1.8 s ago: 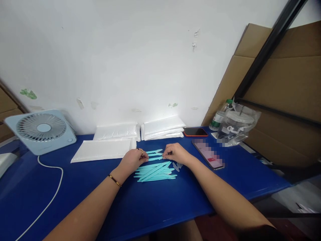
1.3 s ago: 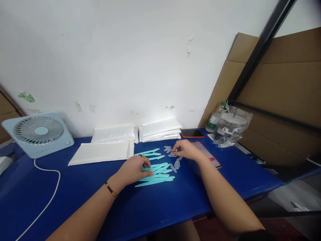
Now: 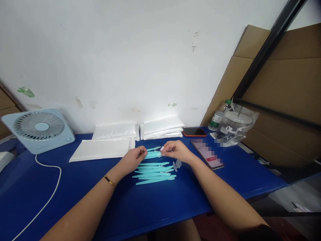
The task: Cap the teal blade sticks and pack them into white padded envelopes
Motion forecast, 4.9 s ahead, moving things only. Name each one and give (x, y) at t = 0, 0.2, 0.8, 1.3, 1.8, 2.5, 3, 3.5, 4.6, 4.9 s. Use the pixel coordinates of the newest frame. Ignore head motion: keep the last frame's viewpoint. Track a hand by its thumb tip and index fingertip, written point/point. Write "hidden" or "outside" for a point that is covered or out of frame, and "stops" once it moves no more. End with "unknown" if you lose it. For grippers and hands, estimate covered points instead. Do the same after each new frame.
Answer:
teal blade stick: hidden hidden hidden hidden hidden hidden (156, 167) (155, 164) (157, 159) (157, 159)
clear plastic cap: hidden (169, 150) (169, 157) (169, 157) hidden hidden hidden hidden hidden hidden
clear plastic cap: hidden hidden hidden hidden hidden hidden (174, 163) (163, 160) hidden hidden
clear plastic cap: hidden hidden hidden hidden hidden hidden hidden hidden (169, 155) (168, 163)
left hand: (147, 153)/(146, 157) (146, 156)/(146, 153) (144, 160)/(143, 164) (143, 160)/(143, 163) (146, 161)/(145, 163) (145, 159)/(145, 161) (148, 166)/(146, 168) (148, 164)/(145, 166) (150, 165)/(150, 168) (149, 164)/(148, 167)
right hand: (163, 156)/(161, 154) (170, 153)/(168, 152) (173, 158)/(171, 158) (172, 157)/(171, 156) (172, 157)/(171, 156) (165, 159)/(164, 158) (178, 171)/(177, 166) (167, 160)/(165, 161) (173, 156)/(171, 157) (172, 164)/(170, 164)

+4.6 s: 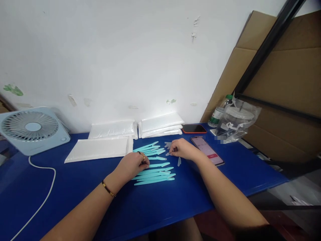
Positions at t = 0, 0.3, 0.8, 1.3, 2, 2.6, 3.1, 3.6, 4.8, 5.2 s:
teal blade stick: (157, 165) (156, 164) (156, 158) hidden hidden hidden hidden hidden hidden hidden
teal blade stick: hidden hidden (158, 170) (158, 166) (156, 162) (155, 159) (157, 161) hidden hidden hidden
teal blade stick: hidden hidden hidden (154, 172) (154, 172) (154, 172) (156, 167) (155, 161) stops
teal blade stick: hidden hidden hidden hidden hidden hidden (153, 172) (153, 172) (155, 170) (152, 151)
clear plastic cap: (168, 154) (167, 162) hidden hidden hidden hidden hidden hidden hidden hidden
clear plastic cap: (179, 162) (179, 162) (179, 161) (174, 160) (167, 161) (165, 157) hidden hidden hidden hidden
clear plastic cap: hidden hidden hidden hidden hidden hidden (173, 149) (167, 140) hidden hidden
clear plastic cap: hidden hidden hidden hidden hidden hidden hidden hidden (171, 151) (165, 144)
left hand: (149, 165)/(148, 168) (147, 164)/(147, 166) (150, 166)/(150, 164) (148, 166)/(147, 169) (146, 163)/(145, 167) (146, 160)/(147, 162) (151, 167)/(148, 170) (149, 159)/(147, 160) (151, 168)/(148, 170) (145, 151)/(142, 159)
right hand: (172, 155)/(171, 156) (171, 163)/(169, 162) (180, 163)/(175, 160) (180, 162)/(178, 161) (173, 161)/(171, 162) (168, 156)/(166, 156) (176, 150)/(175, 150) (171, 139)/(171, 138) (173, 151)/(173, 151) (171, 146)/(169, 147)

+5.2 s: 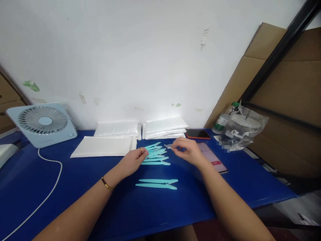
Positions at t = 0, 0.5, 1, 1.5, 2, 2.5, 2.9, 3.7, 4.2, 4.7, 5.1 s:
teal blade stick: (158, 181) (158, 181) (158, 181) (162, 178) (160, 168) (160, 168) (159, 168) (159, 167) (158, 168) (158, 167) (159, 165)
clear plastic cap: hidden hidden hidden (170, 150) (176, 159) (172, 166) (174, 166) (167, 167) (171, 167) (164, 166) hidden
left hand: (149, 152)/(145, 159) (148, 153)/(144, 160) (148, 152)/(147, 158) (157, 178)/(155, 178) (154, 169)/(152, 171) (154, 169)/(152, 171) (152, 169)/(150, 171) (151, 168)/(151, 171) (149, 168)/(151, 170) (151, 167)/(153, 169) (157, 188)/(158, 180)
right hand: (175, 149)/(172, 149) (174, 151)/(170, 153) (169, 149)/(166, 148) (173, 150)/(172, 151) (180, 158)/(177, 159) (176, 166)/(174, 166) (178, 167)/(177, 167) (174, 168)/(171, 168) (177, 168)/(174, 165) (168, 167)/(167, 167) (180, 150)/(179, 149)

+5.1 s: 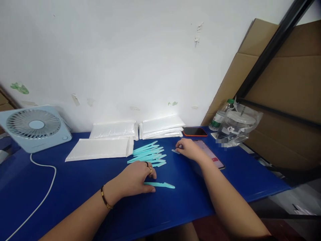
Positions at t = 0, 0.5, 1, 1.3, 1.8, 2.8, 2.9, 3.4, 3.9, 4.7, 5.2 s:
white padded envelope: (99, 149) (99, 149) (99, 149) (99, 149) (99, 149) (99, 149) (99, 149) (99, 149) (100, 149) (122, 157) (126, 160)
bundle of teal blade sticks: hidden hidden hidden (151, 155) (156, 160) (151, 155) (150, 160) (149, 161) (151, 153) (157, 152) (157, 154)
teal blade stick: (156, 184) (155, 162) (154, 153) hidden hidden hidden hidden hidden hidden hidden hidden
clear plastic cap: (175, 151) (168, 142) (161, 149) hidden hidden hidden hidden hidden hidden hidden hidden
left hand: (155, 188)/(155, 180) (150, 159)/(148, 162) (149, 158)/(147, 160) (149, 165)/(145, 150) (150, 165)/(150, 160) (155, 162)/(153, 159) (151, 164)/(150, 160) (143, 162)/(141, 162) (117, 160)/(129, 151) (132, 161)/(137, 148) (138, 162)/(145, 152)
right hand: (177, 149)/(177, 148) (172, 139)/(172, 139) (164, 146)/(165, 147) (160, 157)/(161, 155) (162, 166)/(156, 157) (143, 165)/(142, 155) (151, 169)/(145, 151) (153, 162)/(151, 157) (158, 157)/(159, 155) (166, 153)/(166, 151) (163, 151)/(160, 148)

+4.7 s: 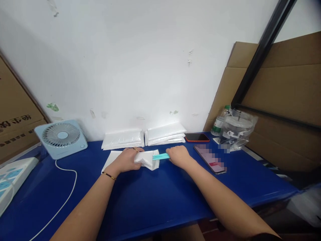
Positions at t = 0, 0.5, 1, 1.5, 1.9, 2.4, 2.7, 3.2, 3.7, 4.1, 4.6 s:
white padded envelope: (131, 161) (135, 163) (136, 169) (137, 168) (134, 169) (141, 166) (140, 165) (139, 164) (138, 167) stops
bundle of teal blade sticks: (162, 157) (163, 158) (163, 167) (170, 166) (165, 169) (160, 184) (156, 180) (156, 176) (157, 179) (155, 183) (156, 173)
left hand: (141, 164)/(145, 153) (146, 165)/(151, 156) (159, 177)/(157, 158) (159, 178)/(159, 155) (156, 182)/(159, 156) (143, 165)/(156, 156) (145, 161)/(146, 155) (147, 160)/(148, 154) (153, 213)/(156, 192) (153, 212)/(157, 193) (151, 210)/(157, 193)
right hand: (171, 157)/(170, 155) (167, 155)/(165, 152) (163, 167)/(152, 150) (185, 151)/(176, 147) (168, 158)/(164, 155) (174, 201)/(165, 185) (165, 188)/(163, 187) (164, 177)/(163, 180) (163, 192)/(159, 188) (154, 190)/(150, 183) (150, 185)/(148, 171)

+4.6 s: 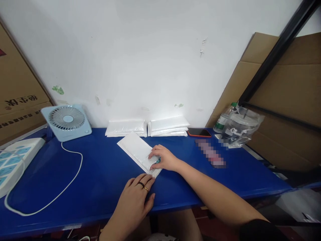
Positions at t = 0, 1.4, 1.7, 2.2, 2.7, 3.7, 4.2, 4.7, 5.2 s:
white padded envelope: (139, 153) (140, 153) (144, 160) (144, 158) (142, 156) (122, 125) stops
white padded envelope: (169, 123) (169, 123) (169, 123) (169, 123) (169, 123) (169, 123) (168, 123) (167, 128) (149, 144)
left hand: (152, 192)/(158, 179) (152, 192)/(158, 180) (149, 192)/(147, 174) (144, 172)/(142, 177) (147, 165)/(140, 174) (125, 136)/(127, 125) (122, 133)/(125, 123) (146, 139)/(147, 137) (136, 127)/(135, 122)
right hand: (152, 171)/(150, 159) (158, 160)/(155, 154) (160, 170)/(158, 165) (160, 164)/(162, 166) (156, 174)/(149, 170) (135, 131)/(135, 121) (148, 131)/(144, 118) (168, 131)/(165, 125) (171, 162)/(165, 138)

